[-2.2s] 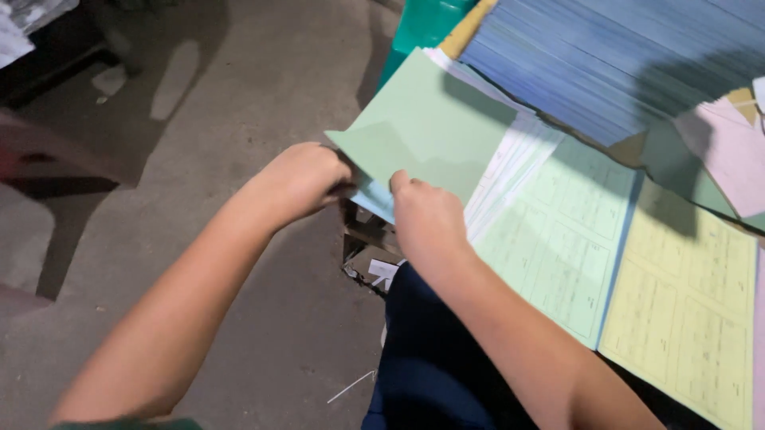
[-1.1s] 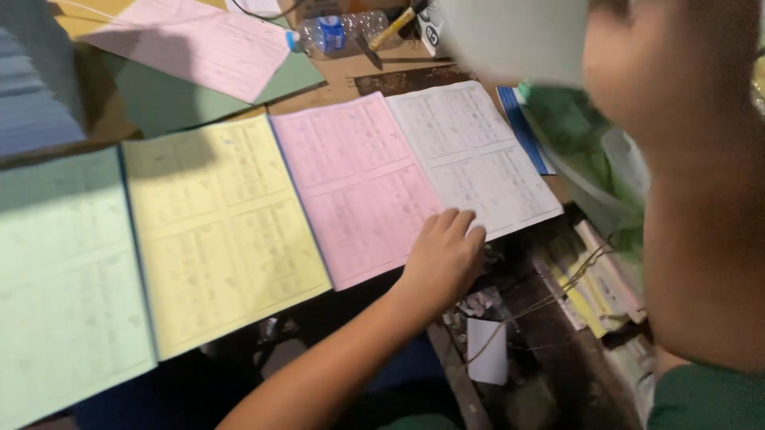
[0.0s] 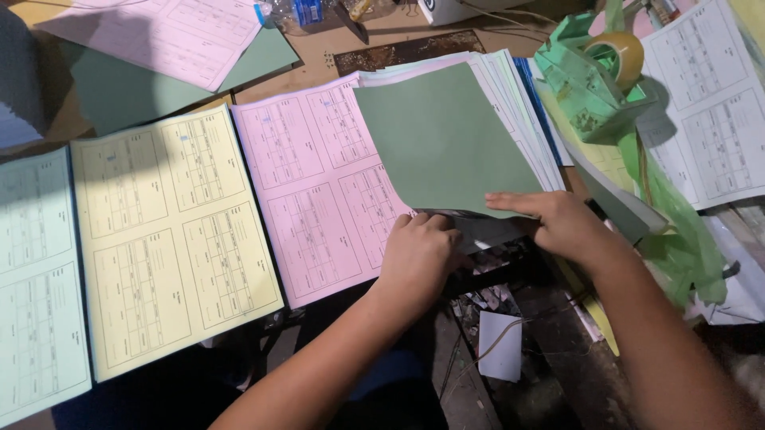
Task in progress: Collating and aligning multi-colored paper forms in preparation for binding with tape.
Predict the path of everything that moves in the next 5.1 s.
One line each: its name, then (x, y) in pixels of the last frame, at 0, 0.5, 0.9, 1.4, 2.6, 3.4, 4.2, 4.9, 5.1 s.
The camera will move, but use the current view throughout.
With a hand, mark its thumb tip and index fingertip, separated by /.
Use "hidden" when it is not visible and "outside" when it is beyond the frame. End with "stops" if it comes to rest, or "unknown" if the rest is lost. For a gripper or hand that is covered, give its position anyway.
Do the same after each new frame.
bundle of collated forms with green cover: (457, 137) (449, 138) (454, 141) (482, 121) (330, 177) (322, 187) (310, 185) (90, 199) (139, 226)
left hand: (461, 257)/(454, 243) (458, 256)/(452, 248) (465, 240)/(467, 236) (337, 284)/(314, 280) (307, 295)/(305, 292) (316, 296)/(303, 297) (296, 286)/(292, 286) (179, 350)/(154, 347) (160, 343)/(133, 362)
right hand: (526, 217)/(484, 205) (517, 217)/(485, 206) (520, 223)/(484, 206) (525, 170)/(539, 173) (404, 256)/(363, 244) (417, 272)/(362, 247) (385, 270)/(366, 236) (216, 274)/(170, 258) (221, 310)/(189, 293)

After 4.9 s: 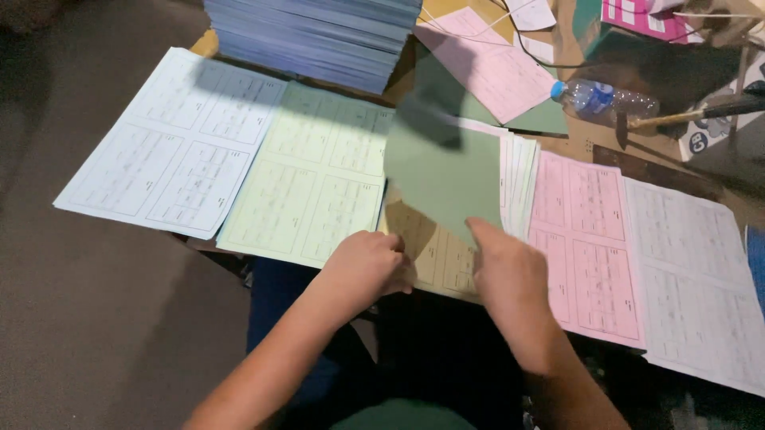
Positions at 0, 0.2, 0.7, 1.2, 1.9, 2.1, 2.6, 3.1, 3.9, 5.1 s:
bundle of collated forms with green cover: (454, 161) (448, 192) (441, 198) (441, 200) (457, 195) (421, 153) (304, 162) (287, 167) (170, 109) (214, 57)
left hand: (406, 289)/(393, 276) (404, 277)/(383, 278) (402, 281)/(380, 288) (398, 258)/(392, 269) (312, 231)/(305, 223) (274, 262)/(260, 240) (233, 259)/(236, 240) (219, 227)/(217, 239) (114, 216)/(102, 202) (188, 185)/(179, 155)
right hand: (495, 257)/(470, 227) (465, 282)/(442, 255) (441, 285)/(439, 261) (433, 287)/(441, 261) (483, 247)/(489, 245) (452, 184)/(449, 176) (315, 242)/(315, 227) (297, 250)/(306, 233) (184, 168)/(171, 163) (273, 99)/(279, 87)

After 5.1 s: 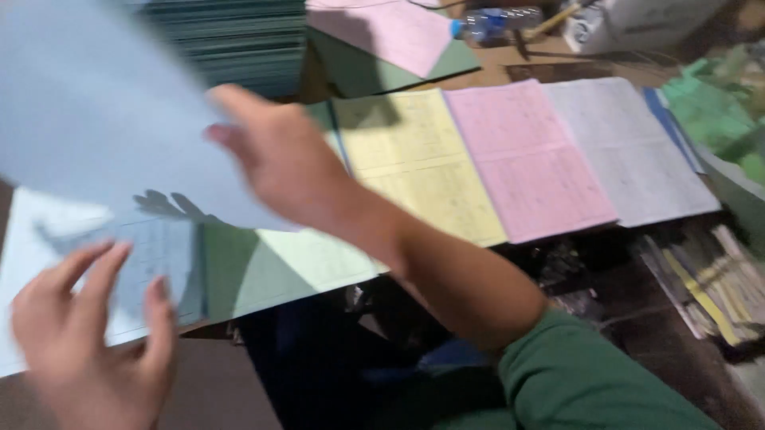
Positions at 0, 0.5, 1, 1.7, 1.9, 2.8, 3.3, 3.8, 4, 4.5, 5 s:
bundle of collated forms with green cover: (119, 119) outside (643, 135) (638, 132) (629, 136) (527, 147) (530, 157) (521, 169) (524, 161) (541, 151) (531, 147)
left hand: (152, 275)/(126, 247) (650, 183)/(646, 185) (640, 227)/(631, 225) (660, 203)/(656, 199) (553, 207)/(541, 207) (529, 240)/(518, 226) (533, 243)/(525, 235) (536, 226)/(533, 215) (535, 239)/(523, 230) (533, 249)/(520, 231) (529, 243)/(519, 242)
right hand: (213, 139)/(207, 124) outside (699, 179)/(667, 172) (671, 216)/(658, 185) (689, 184)/(682, 166) (570, 213)/(541, 198) (597, 241)/(553, 204) (605, 245)/(552, 214) (598, 239)/(551, 211) (587, 226)/(549, 204) (599, 225)/(555, 206)

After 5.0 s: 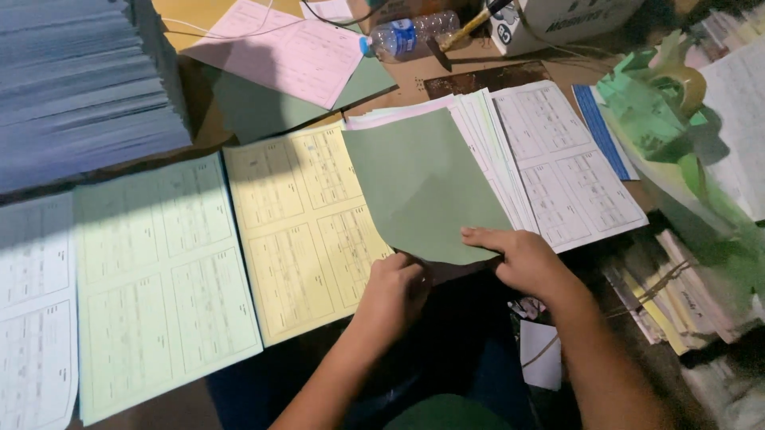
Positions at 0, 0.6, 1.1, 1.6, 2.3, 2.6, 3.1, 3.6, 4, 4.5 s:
bundle of collated forms with green cover: (433, 179) (434, 185) (434, 187) (431, 188) (467, 165) (307, 165) (303, 220) (295, 226) (284, 236) (290, 207)
left hand: (435, 286)/(424, 286) (432, 277)/(427, 282) (432, 291)/(423, 290) (428, 285)/(424, 281) (299, 327)/(277, 336) (302, 330)/(287, 331) (301, 340)/(279, 347) (274, 341)/(273, 356) (263, 329)/(261, 340) (147, 367)/(137, 376)
right hand: (506, 260)/(462, 241) (510, 267)/(463, 241) (509, 267)/(462, 243) (510, 272)/(461, 237) (542, 222)/(533, 193) (390, 240)/(366, 226) (371, 306)/(335, 278) (380, 311)/(336, 282) (351, 314)/(331, 286) (340, 242)/(359, 252)

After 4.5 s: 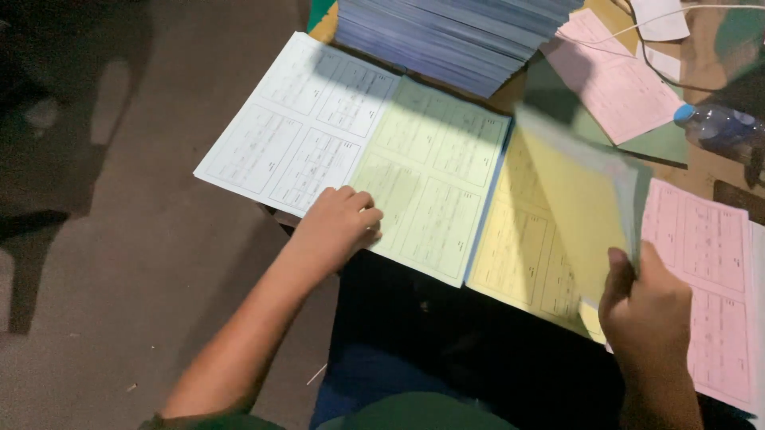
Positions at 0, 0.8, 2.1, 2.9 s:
bundle of collated forms with green cover: (583, 197) (431, 169) (303, 115) (306, 114)
left hand: (378, 226)/(370, 227) (359, 242)/(347, 244) (230, 185)/(220, 179) (216, 159)/(214, 153)
right hand: (610, 254)/(612, 274) (425, 246)/(415, 228) (293, 189)/(285, 184) (250, 189)/(271, 172)

